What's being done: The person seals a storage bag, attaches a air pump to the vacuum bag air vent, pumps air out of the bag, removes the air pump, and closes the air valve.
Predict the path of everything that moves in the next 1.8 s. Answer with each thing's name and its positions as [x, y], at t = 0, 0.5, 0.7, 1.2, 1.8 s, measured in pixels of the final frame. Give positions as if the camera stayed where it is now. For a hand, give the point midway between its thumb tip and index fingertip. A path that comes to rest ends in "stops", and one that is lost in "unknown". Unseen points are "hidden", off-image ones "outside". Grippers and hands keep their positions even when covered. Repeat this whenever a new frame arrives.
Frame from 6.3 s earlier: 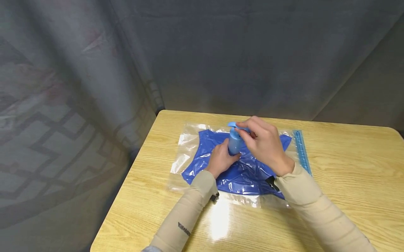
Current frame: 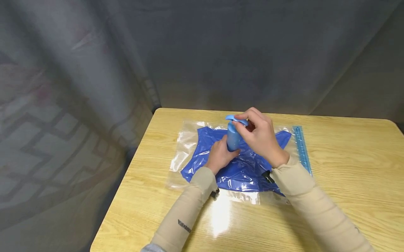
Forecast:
left hand: [238, 144] [238, 145] [238, 145] [238, 147] [229, 154]
right hand: [237, 122] [236, 124] [234, 124] [230, 126] [230, 128]

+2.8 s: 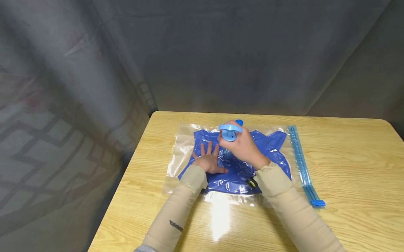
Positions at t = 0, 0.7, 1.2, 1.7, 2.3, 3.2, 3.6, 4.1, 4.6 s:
right hand: [222, 135] [226, 128] [231, 129] [226, 131] [229, 132] stops

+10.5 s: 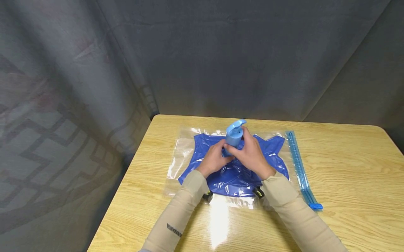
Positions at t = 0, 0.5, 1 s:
light blue hand air pump: [233, 141] [236, 135] [250, 140]
left hand: [235, 151] [242, 153] [245, 155]
right hand: [233, 137] [238, 137] [251, 137]

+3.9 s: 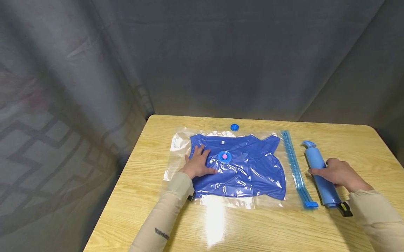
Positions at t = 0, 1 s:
right hand: [326, 171] [311, 154]

